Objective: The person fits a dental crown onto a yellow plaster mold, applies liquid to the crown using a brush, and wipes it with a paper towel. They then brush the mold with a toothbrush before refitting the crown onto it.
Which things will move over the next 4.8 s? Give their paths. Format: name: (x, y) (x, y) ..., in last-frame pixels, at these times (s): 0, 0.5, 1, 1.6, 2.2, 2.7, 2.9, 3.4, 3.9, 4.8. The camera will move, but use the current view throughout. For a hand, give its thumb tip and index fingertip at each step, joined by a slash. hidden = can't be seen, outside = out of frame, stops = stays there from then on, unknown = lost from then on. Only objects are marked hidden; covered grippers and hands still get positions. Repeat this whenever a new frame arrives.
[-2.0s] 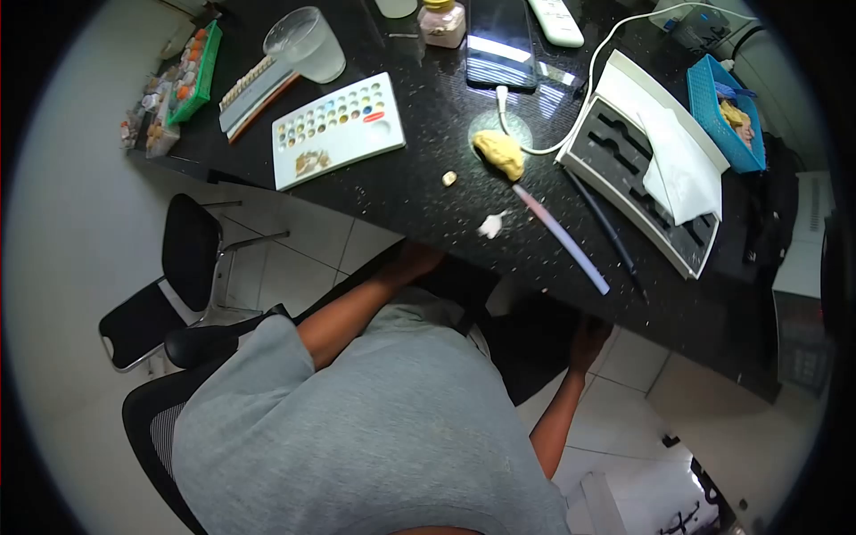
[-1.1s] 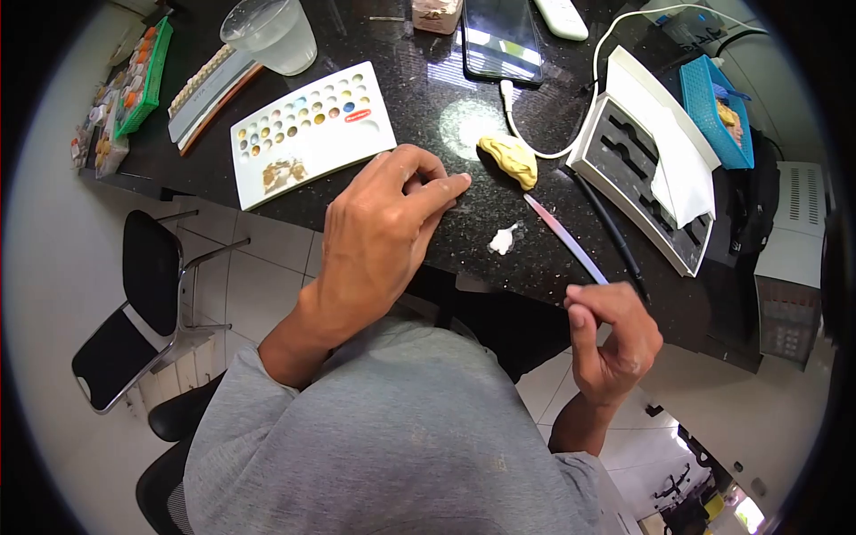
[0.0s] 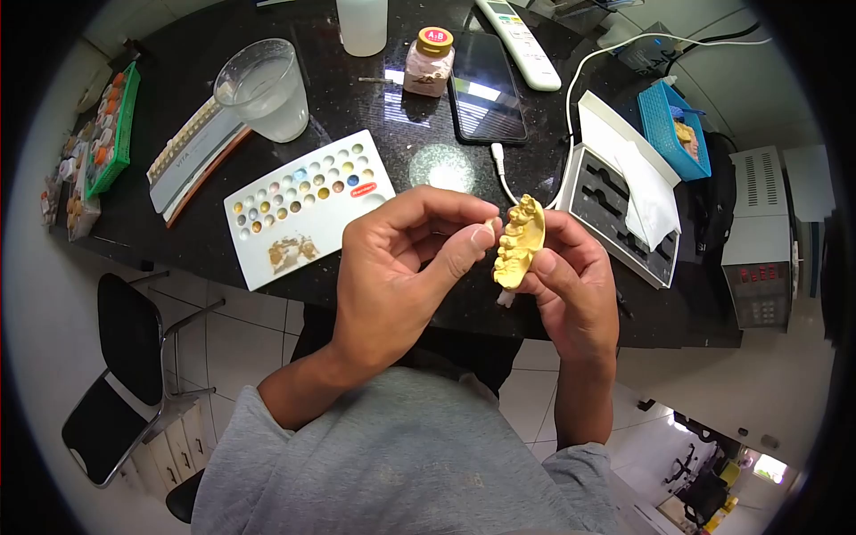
small ivory dental crown: (490, 225) (496, 251) (491, 245) (483, 260) (477, 260) (469, 271) (480, 263) hidden hidden (441, 269)
yellow plaster dental mold: (519, 241) (507, 270) (508, 274) (500, 278) (519, 334) (541, 259) (527, 257) (446, 211) (435, 216) (482, 230)
left hand: (482, 231)/(486, 205) (503, 270)/(498, 250) (498, 275)/(500, 255) (492, 278)/(494, 249) (484, 285)/(485, 263) (475, 295)/(482, 281) (481, 291)/(489, 270) (444, 302)/(442, 282) (447, 303)/(450, 293) (431, 293)/(428, 269)
right hand: (540, 252)/(520, 215) (523, 302)/(525, 247) (526, 315)/(528, 258) (519, 312)/(522, 260) (539, 370)/(503, 279) (565, 278)/(555, 234) (546, 280)/(543, 236) (490, 222)/(487, 204) (484, 221)/(484, 205) (468, 259)/(489, 230)

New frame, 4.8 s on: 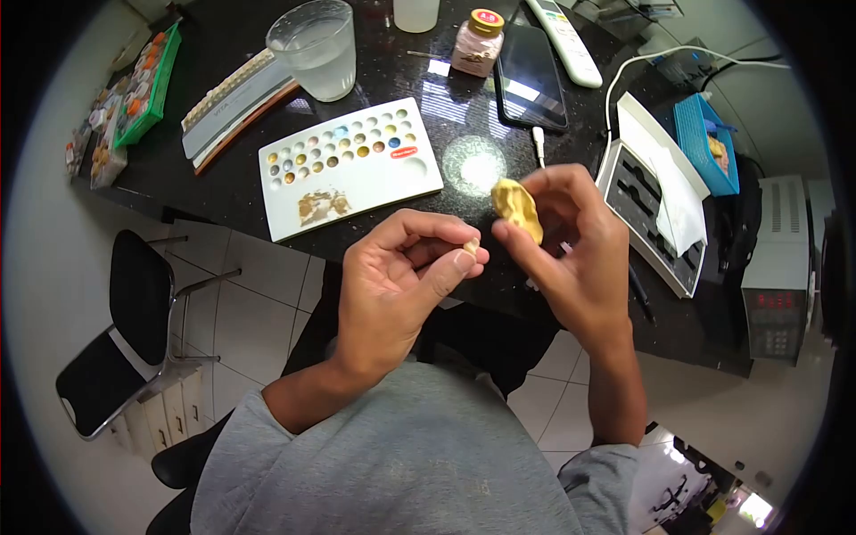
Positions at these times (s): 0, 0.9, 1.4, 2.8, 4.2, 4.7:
small ivory dental crown: (471, 247) hidden hidden (548, 243) hidden (537, 264)
yellow plaster dental mold: (516, 211) (512, 276) (517, 288) (563, 251) (546, 273) (545, 281)
left hand: (466, 256)/(465, 231) (491, 274)/(481, 231) (493, 275)/(491, 233) (539, 234)/(530, 221) (537, 252)/(527, 239) (536, 257)/(529, 243)
right hand: (506, 227)/(529, 201) (521, 301)/(526, 239) (522, 312)/(529, 252) (571, 277)/(563, 223) (549, 300)/(561, 241) (543, 316)/(558, 252)

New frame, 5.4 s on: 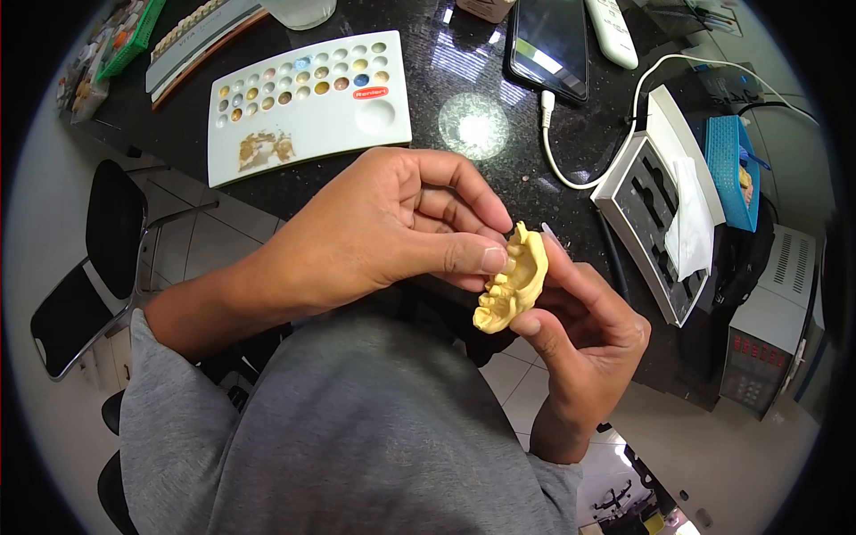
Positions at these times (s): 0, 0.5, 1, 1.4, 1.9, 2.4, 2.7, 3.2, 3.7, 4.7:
small ivory dental crown: (508, 263) (500, 263) (495, 262) (491, 270) (493, 268) (489, 243) (468, 230) (468, 243) (482, 263) (481, 273)
yellow plaster dental mold: (512, 280) (504, 278) (500, 278) (498, 284) (499, 282) (511, 264) (542, 187) (546, 160) stops
thin black brush: (617, 269) (617, 269) (617, 269) (617, 269) (617, 269) (617, 269) (617, 269) (617, 269) (686, 386) (566, 364)
left hand: (503, 253)/(502, 226) (493, 254)/(489, 226) (485, 248)/(481, 221) (480, 256)/(477, 228) (482, 256)/(479, 227) (480, 250)/(486, 213) (456, 234)/(464, 218) (464, 242)/(470, 224) (475, 256)/(473, 246) (473, 275)/(460, 254)
right hand: (510, 314)/(543, 238) (503, 311)/(535, 238) (498, 314)/(526, 237) (495, 325)/(524, 243) (501, 314)/(527, 238) (517, 296)/(541, 224) (554, 217)/(563, 157) (688, 260)/(703, 234) (673, 350)/(693, 362) (526, 331)/(553, 327)

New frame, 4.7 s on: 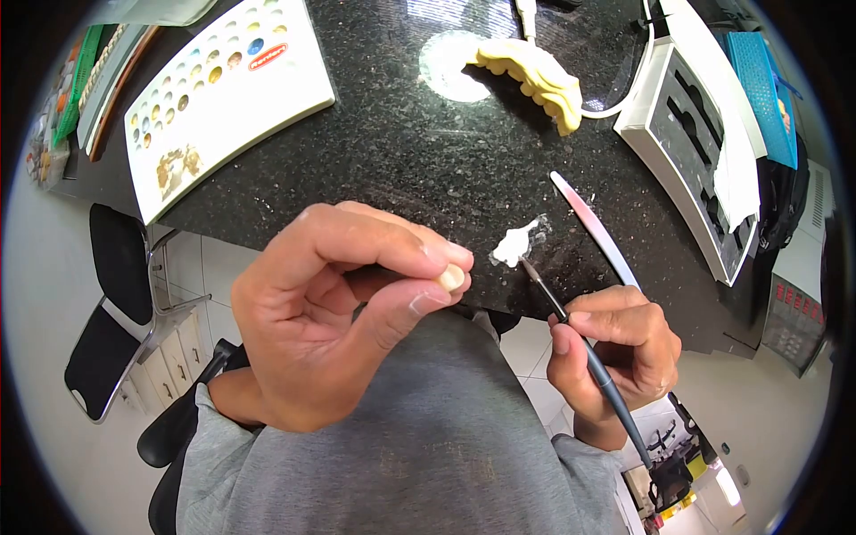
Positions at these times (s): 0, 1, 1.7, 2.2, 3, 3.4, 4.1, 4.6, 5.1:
small ivory dental crown: (451, 277) hidden (462, 320) (516, 314) (456, 284) (460, 287) stops
thin black brush: (595, 368) hidden hidden (756, 410) (628, 401) (582, 379) (587, 374) (579, 377) (570, 382)
left hand: (438, 285)/(415, 252) (443, 315)/(448, 291) (445, 322)/(455, 305) (496, 316)/(511, 298) (435, 294)/(440, 266) (439, 295)/(432, 268) (445, 300)/(432, 273) stops

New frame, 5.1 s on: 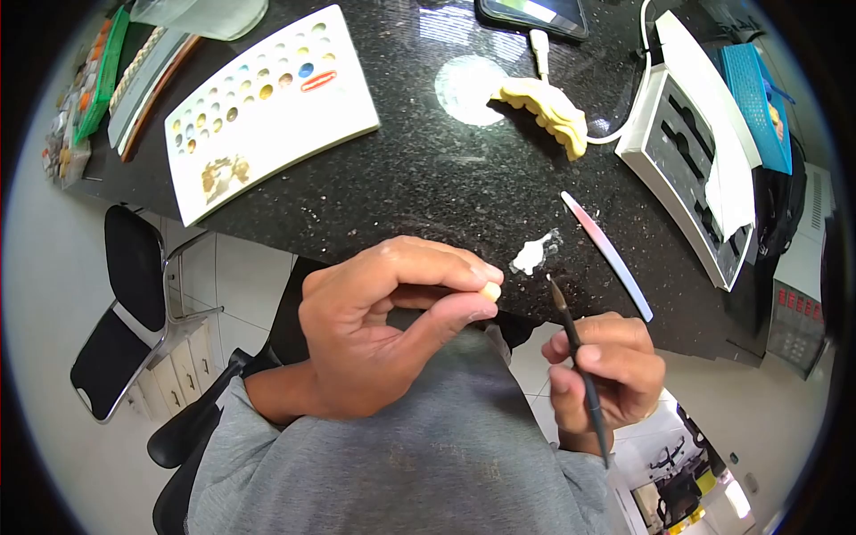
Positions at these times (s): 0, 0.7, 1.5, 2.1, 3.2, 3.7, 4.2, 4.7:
thin black brush: (583, 372) (554, 376) (552, 375) (604, 373) (588, 374) (590, 371) (558, 374) (555, 371)
right hand: (534, 366)/(585, 348) (519, 364)/(560, 354) (511, 371)/(553, 357) (574, 338)/(602, 330) (551, 332)/(576, 328) (550, 339)/(578, 333) (524, 370)/(563, 365) (519, 368)/(555, 360)

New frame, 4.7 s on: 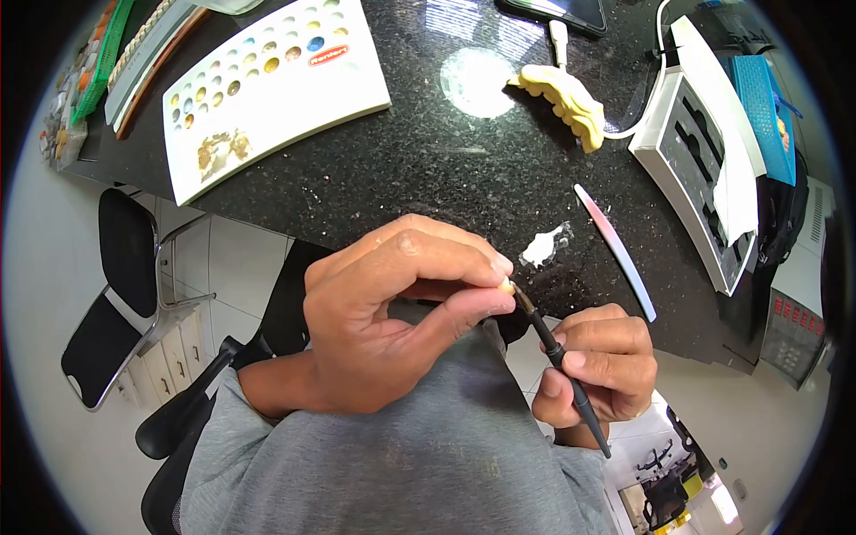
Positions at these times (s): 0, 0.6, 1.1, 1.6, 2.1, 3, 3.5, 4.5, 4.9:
thin black brush: (564, 369) (565, 370) (565, 368) (615, 354) (593, 363) (594, 366) (577, 371) (567, 368) (568, 367)
right hand: (526, 364)/(566, 358) (533, 365)/(573, 358) (527, 366)/(567, 359) (593, 346)/(621, 330) (554, 329)/(584, 323) (558, 330)/(585, 324) (533, 375)/(574, 363) (532, 363)/(571, 357) (530, 363)/(570, 357)

